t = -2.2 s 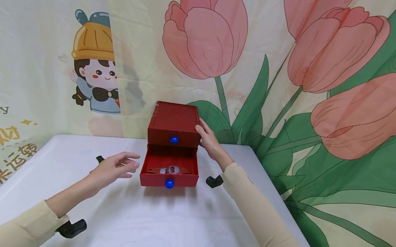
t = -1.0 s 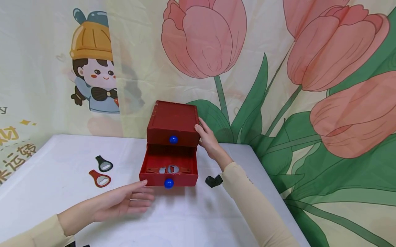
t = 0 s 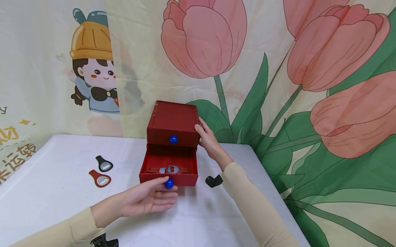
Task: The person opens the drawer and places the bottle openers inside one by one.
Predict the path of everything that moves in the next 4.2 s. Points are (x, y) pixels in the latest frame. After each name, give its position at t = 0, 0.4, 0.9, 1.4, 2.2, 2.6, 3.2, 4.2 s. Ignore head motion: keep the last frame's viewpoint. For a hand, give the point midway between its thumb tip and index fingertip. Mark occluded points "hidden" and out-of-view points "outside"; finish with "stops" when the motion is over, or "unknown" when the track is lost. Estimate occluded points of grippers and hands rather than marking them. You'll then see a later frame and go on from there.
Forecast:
red middle drawer with blue knob: (169, 171) (170, 171) (170, 170) (169, 168) (172, 166) (171, 164) (171, 160) (171, 156)
left hand: (169, 184) (171, 184) (170, 180) (169, 176) (172, 173) (171, 169) (171, 165) (172, 159)

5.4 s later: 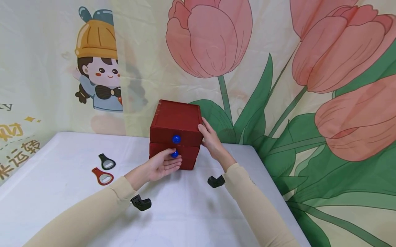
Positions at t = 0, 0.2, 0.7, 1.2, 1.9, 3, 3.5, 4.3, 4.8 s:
red bottom drawer with blue knob: (183, 164) (183, 164) (183, 164) (183, 164) (183, 164) (183, 164) (183, 164) (174, 162) (174, 162)
left hand: (174, 152) (174, 152) (174, 151) (174, 151) (171, 159) (165, 166) (170, 165) stops

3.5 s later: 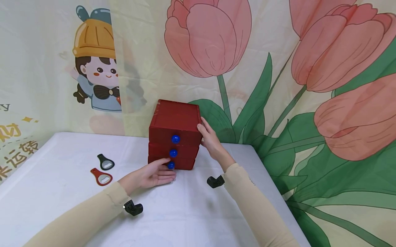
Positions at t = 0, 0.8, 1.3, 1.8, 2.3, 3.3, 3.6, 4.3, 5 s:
red bottom drawer with blue knob: (173, 163) (173, 163) (173, 163) (172, 164) (172, 166) (170, 171) (170, 172) (170, 174) (170, 177)
left hand: (169, 165) (171, 166) (171, 166) (171, 166) (171, 170) (170, 178) (170, 181) (170, 185) (169, 191)

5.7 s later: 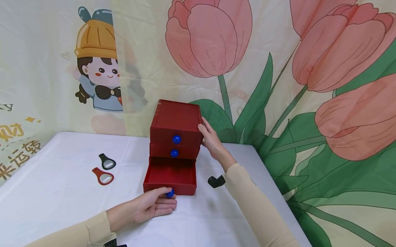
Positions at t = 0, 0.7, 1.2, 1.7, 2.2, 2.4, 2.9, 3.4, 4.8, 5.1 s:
left hand: (170, 193) (161, 195) (148, 194) (132, 186) (116, 166) (113, 166) (109, 171) (106, 179) (106, 184) (108, 183)

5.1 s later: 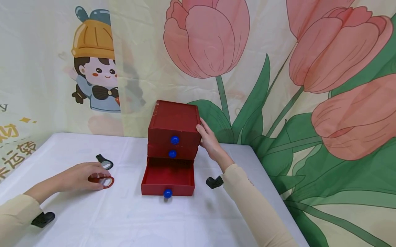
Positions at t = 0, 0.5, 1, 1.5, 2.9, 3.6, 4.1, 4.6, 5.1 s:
red bottle opener: (102, 180) (106, 176) (116, 171) (134, 167) (170, 172) (177, 178) (180, 179) (181, 180) (178, 181)
left hand: (105, 184) (109, 179) (118, 174) (136, 171) (171, 175) (178, 179) (181, 179) (181, 180) (175, 178)

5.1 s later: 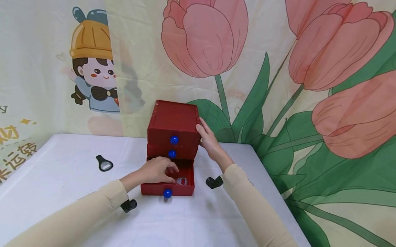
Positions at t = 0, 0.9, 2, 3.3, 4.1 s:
left hand: (174, 178) (143, 166) (109, 162) (104, 171) (105, 171)

